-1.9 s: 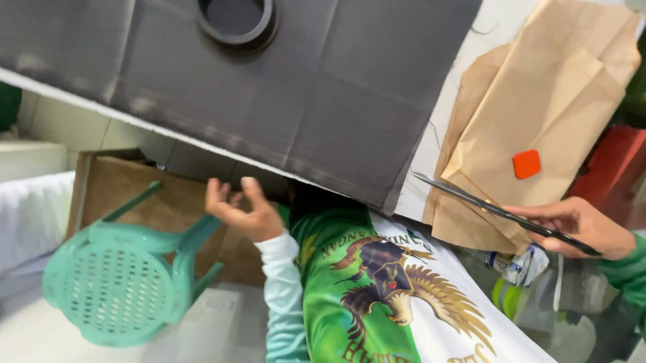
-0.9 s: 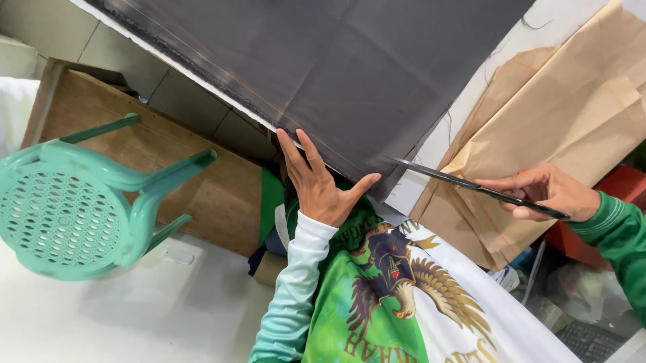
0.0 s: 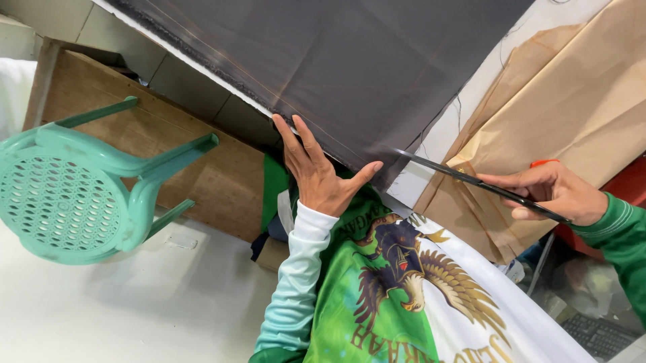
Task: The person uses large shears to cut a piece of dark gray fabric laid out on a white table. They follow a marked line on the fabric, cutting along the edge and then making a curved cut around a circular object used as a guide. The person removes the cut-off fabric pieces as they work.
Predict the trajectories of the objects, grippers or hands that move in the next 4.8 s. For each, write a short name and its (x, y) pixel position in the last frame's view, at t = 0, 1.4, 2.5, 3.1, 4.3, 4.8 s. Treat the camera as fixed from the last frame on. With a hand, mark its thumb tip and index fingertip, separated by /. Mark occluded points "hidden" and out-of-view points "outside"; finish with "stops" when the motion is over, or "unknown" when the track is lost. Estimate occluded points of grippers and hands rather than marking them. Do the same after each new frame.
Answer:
large black shears: (478, 183) (452, 178) (426, 168) (408, 163) (365, 152) (350, 142)
dark gray fabric strip: hidden hidden (365, 162) (359, 162) (345, 161) (339, 160)
right hand: (511, 216)/(481, 179) (490, 215)/(461, 177) (467, 209)/(442, 170) (445, 205)/(423, 167) (401, 196)/(387, 155) (385, 188)/(373, 149)

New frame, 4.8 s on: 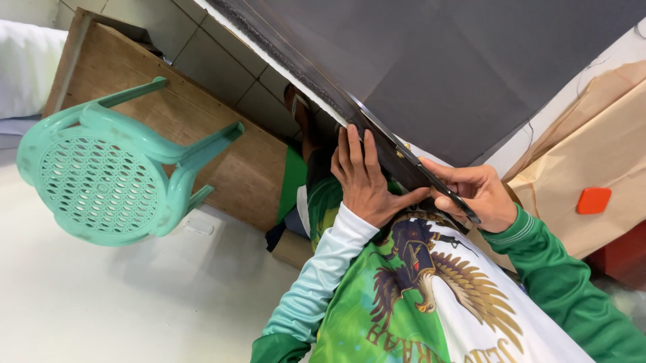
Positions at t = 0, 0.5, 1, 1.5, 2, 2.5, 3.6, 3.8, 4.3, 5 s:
large black shears: (407, 155) (405, 162) (396, 152) (391, 151) (386, 143) (387, 143) (364, 113) (364, 111) (348, 95) (336, 78)
dark gray fabric strip: (399, 173) (393, 173) (374, 162) (364, 155) (360, 151) (355, 146) (343, 133) (340, 130) (336, 123) (327, 109)
left hand: (431, 188)/(369, 130) (379, 153)/(309, 110) (340, 103)/(290, 54) (344, 111)/(285, 51) (344, 110)/(283, 53) (345, 112)/(284, 53) (344, 111)/(284, 51) (343, 110)/(283, 50) (343, 110)/(284, 51) (342, 123)/(288, 54)
right hand: (440, 204)/(429, 164) (441, 215)/(425, 171) (427, 202)/(409, 159) (418, 206)/(406, 161) (411, 195)/(400, 153) (413, 198)/(402, 153) (390, 165)/(379, 123) (391, 162)/(379, 122) (375, 150)/(363, 108) (363, 129)/(350, 87)

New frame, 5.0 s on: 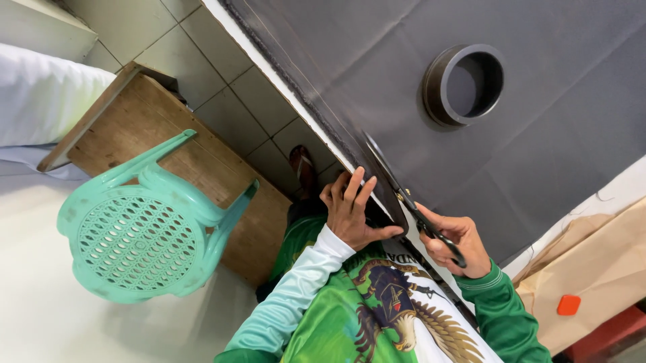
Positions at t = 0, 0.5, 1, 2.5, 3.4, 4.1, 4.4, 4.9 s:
large black shears: (408, 202) (396, 184) (402, 190) (387, 160) (368, 132) (353, 114) (350, 104) (341, 91)
dark gray fabric strip: (399, 224) (388, 210) (357, 190) (334, 147) (335, 144) (333, 140) (332, 134) (330, 134)
left hand: (402, 231)/(374, 179) (390, 219)/(377, 180) (352, 166)/(320, 122) (348, 133)/(283, 47) (346, 132)/(282, 46) (345, 134)/(282, 46) (344, 128)/(281, 45) (343, 129)/(283, 40)
right hand: (430, 247)/(417, 209) (416, 228)/(405, 193) (429, 231)/(413, 195) (414, 202)/(398, 164) (391, 176)/(380, 138) (375, 160)/(365, 122) (376, 141)/(362, 110) (368, 134)/(353, 100)

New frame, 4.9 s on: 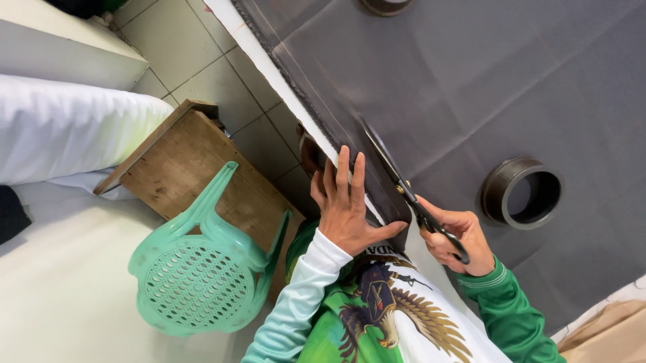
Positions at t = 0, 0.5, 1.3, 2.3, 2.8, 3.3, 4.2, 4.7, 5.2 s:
large black shears: (408, 194) (396, 174) (392, 166) (375, 138) (371, 126) (366, 118) (352, 106) (355, 109) (345, 92)
dark gray fabric strip: (397, 234) (396, 231) (326, 132) (323, 129) (325, 123) (327, 119) (295, 89) (257, 50) (258, 45)
left hand: (406, 225)/(363, 153) (403, 224)/(362, 155) (357, 134)/(294, 48) (359, 138)/(291, 47) (358, 136)/(287, 47) (357, 133)/(287, 46) (334, 108)/(279, 40) (286, 46)/outside (285, 45)/outside
right hand: (432, 241)/(417, 201) (421, 221)/(407, 183) (420, 207)/(404, 170) (403, 178)/(388, 142) (396, 166)/(381, 130) (391, 159)/(377, 124) (379, 153)/(367, 115) (380, 155)/(368, 114) (371, 128)/(358, 97)

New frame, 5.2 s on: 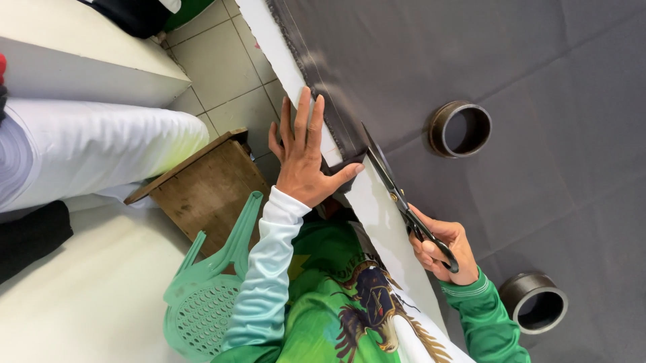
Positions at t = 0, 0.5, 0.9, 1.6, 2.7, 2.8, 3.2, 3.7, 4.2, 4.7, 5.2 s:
large black shears: (402, 204) (398, 200) (390, 182) (381, 164) (368, 133) (364, 128) (359, 121) (350, 97) (346, 97) (343, 81) (340, 78)
dark gray fabric strip: (345, 171) (343, 170) (342, 167) (342, 165) (341, 157) (342, 156) stops
right hand: (423, 246)/(410, 206) (416, 244)/(407, 203) (409, 226)/(399, 187) (399, 210)/(392, 172) (389, 177)/(376, 143) (385, 170)/(373, 135) (376, 171)/(369, 133) (373, 139)/(361, 109) (363, 145)/(357, 108) (362, 128)/(355, 94) (357, 126)/(353, 89)

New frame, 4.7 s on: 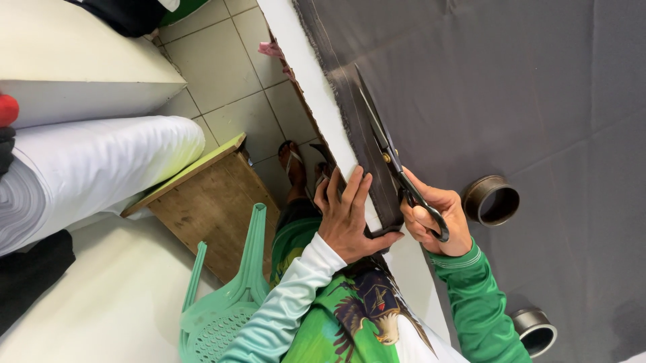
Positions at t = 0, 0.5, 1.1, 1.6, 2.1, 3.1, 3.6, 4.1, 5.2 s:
large black shears: (395, 163) (392, 160) (388, 159) (423, 231) (411, 227) (385, 181) (387, 169) (384, 169) (377, 257)
dark gray fabric strip: (387, 227) (389, 226) (386, 228) (389, 227) (335, 208) (307, 49) (306, 53) (306, 49) (319, 105)
left hand: (400, 235)/(372, 175) (402, 236)/(373, 175) (401, 235)/(374, 176) (397, 233)/(332, 180) (356, 231)/(329, 202) (328, 69)/(300, 26) (326, 72)/(303, 34) (326, 70)/(304, 31) (334, 177)/(388, 190)
right hand: (414, 214)/(404, 175) (409, 211)/(402, 170) (404, 205)/(399, 168) (422, 275)/(432, 236) (419, 268)/(421, 233) (400, 233)/(398, 192) (406, 217)/(400, 176) (400, 217)/(397, 175) (346, 327)/(376, 277)

